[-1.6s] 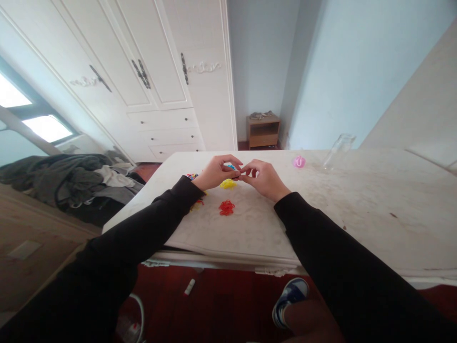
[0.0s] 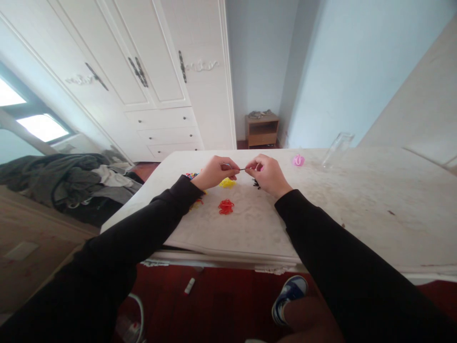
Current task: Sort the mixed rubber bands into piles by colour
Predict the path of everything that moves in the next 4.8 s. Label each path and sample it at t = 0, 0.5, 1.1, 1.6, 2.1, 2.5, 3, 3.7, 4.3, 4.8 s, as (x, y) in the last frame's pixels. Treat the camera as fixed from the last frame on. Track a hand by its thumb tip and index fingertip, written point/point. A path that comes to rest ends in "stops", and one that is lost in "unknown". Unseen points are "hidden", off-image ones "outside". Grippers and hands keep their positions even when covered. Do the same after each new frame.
black rubber band: (242, 170) (250, 160) (258, 174) (258, 177) hidden hidden hidden hidden hidden hidden
yellow rubber band: hidden hidden hidden hidden hidden hidden (244, 170) (243, 168) (240, 169) (226, 177)
left hand: (242, 173)/(238, 173) (237, 170)/(231, 170) (239, 167)/(234, 165) (239, 169)/(235, 165) (243, 173)/(242, 165) (243, 174)/(244, 166) (244, 174)/(241, 170) (242, 172)/(237, 173) (237, 171)/(234, 172) (225, 177)/(224, 179)
right hand: (246, 170)/(247, 170) (268, 153)/(268, 155) (263, 169)/(264, 172) (264, 168)/(267, 173) (250, 172)/(250, 172) (243, 175)/(245, 175) (247, 170)/(247, 173) (249, 168)/(251, 170) (246, 170)/(247, 171) (251, 168)/(249, 168)

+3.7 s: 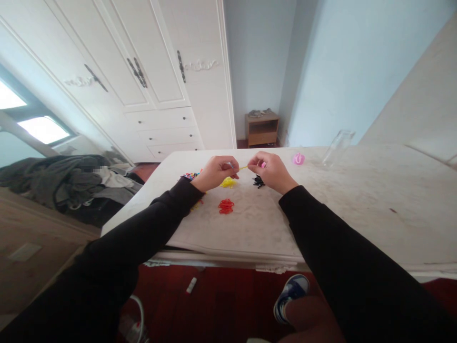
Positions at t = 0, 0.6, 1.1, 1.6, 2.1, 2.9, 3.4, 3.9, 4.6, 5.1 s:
yellow rubber band: (243, 168) (240, 168) (226, 177) (227, 180) hidden hidden hidden hidden hidden hidden
left hand: (242, 172)/(237, 172) (237, 171)/(234, 171) (225, 177)/(224, 178) (224, 178)/(222, 179) (206, 177)/(205, 174) (204, 167)/(204, 164) (201, 172)/(204, 167) unknown

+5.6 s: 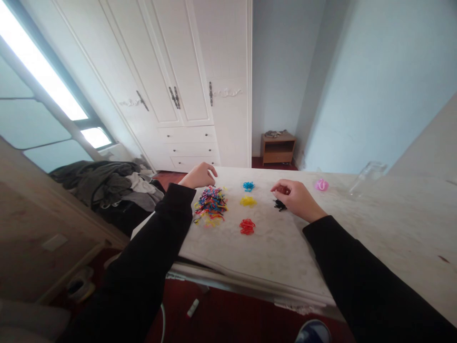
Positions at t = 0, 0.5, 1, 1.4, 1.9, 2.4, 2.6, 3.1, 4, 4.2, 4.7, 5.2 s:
pink rubber band: hidden hidden hidden hidden hidden hidden hidden (262, 188) (261, 189) (261, 189) (262, 188) (283, 186)
left hand: (212, 184)/(216, 180) (224, 182)/(228, 179) (227, 184)/(229, 181) (253, 189)/(250, 186) (257, 191)/(254, 189) (262, 195)/(257, 189) (262, 192)/(257, 190) (260, 191)/(259, 190) (261, 192)/(259, 191) (259, 191)/(259, 191) (258, 188)/(256, 189) (257, 189)/(254, 183)
right hand: (275, 193)/(273, 195) (274, 193)/(272, 194) (275, 193)/(272, 194) (261, 198)/(262, 201) (262, 193)/(261, 199) (262, 188)/(259, 193) (261, 188)/(260, 194) (264, 190)/(262, 188) (265, 190)/(264, 191) (265, 190)/(264, 192) (272, 185)/(272, 187) (287, 185)/(286, 186)

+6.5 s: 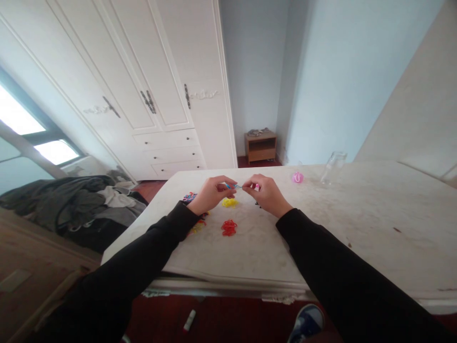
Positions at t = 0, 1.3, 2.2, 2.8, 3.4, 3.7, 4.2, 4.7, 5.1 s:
blue rubber band: (239, 187) (230, 182) hidden hidden hidden hidden hidden hidden hidden
red rubber band: hidden hidden (238, 189) (240, 188) (242, 178) (246, 181) (229, 223) hidden hidden
left hand: (239, 191)/(235, 186) (231, 184)/(226, 185) (241, 191)/(238, 180) (240, 186)/(234, 186) (232, 183)/(227, 185) (236, 186)/(231, 187) (226, 176)/(222, 178) (212, 169)/(213, 169) (192, 199)/(193, 196)
right hand: (244, 188)/(244, 191) (252, 179)/(251, 183) (238, 192)/(238, 194) (242, 188)/(242, 190) (256, 178)/(256, 181) (250, 182)/(251, 185) (232, 219)/(230, 223) (236, 204)/(239, 210) (247, 201)/(247, 205)

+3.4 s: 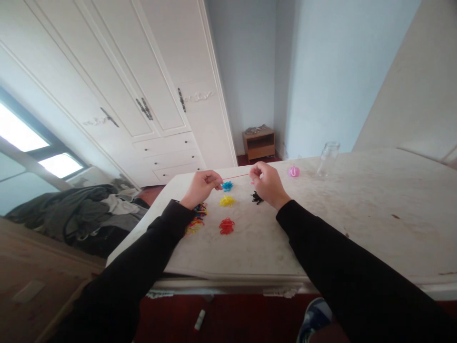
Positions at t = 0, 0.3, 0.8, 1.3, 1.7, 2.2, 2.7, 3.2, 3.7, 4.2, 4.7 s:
red rubber band: (236, 176) (240, 180) (226, 222) hidden hidden hidden hidden hidden hidden hidden hidden
left hand: (226, 182)/(222, 185) (230, 185)/(226, 187) (220, 176)/(217, 178) (207, 170)/(208, 170) (188, 202)/(190, 198) (193, 216)/(195, 214) (193, 215)/(195, 213) (184, 203)/(186, 204) (180, 201)/(182, 203) (177, 206)/(180, 207) (172, 232)/(173, 232)
right hand: (250, 176)/(250, 178) (245, 180)/(245, 182) (228, 218)/(227, 222) (232, 203)/(235, 209) (242, 199)/(243, 203) (258, 203)/(257, 206) (258, 201)/(257, 204) (263, 201)/(262, 184) (257, 210)/(249, 187) (255, 214)/(244, 190) (255, 214)/(244, 195)

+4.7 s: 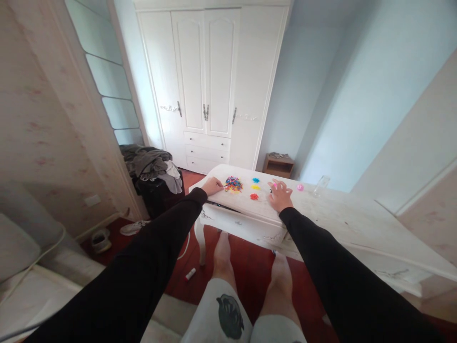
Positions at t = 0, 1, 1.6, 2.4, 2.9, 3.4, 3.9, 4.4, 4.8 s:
left hand: (223, 188)/(222, 189) (232, 193)/(231, 194) (233, 183)/(233, 182) (278, 171)/(276, 173) (278, 175)/(277, 177) (278, 177)/(276, 178) (277, 176)/(274, 177) (278, 176)/(276, 177) (273, 175)/(270, 175)
right hand: (272, 195)/(268, 184) (277, 187)/(267, 179) (288, 185)/(280, 176) (283, 173)/(280, 173) (276, 177)/(275, 179) (277, 178)/(276, 180) (279, 178)/(279, 181) (278, 177)/(278, 181) (282, 176)/(282, 180)

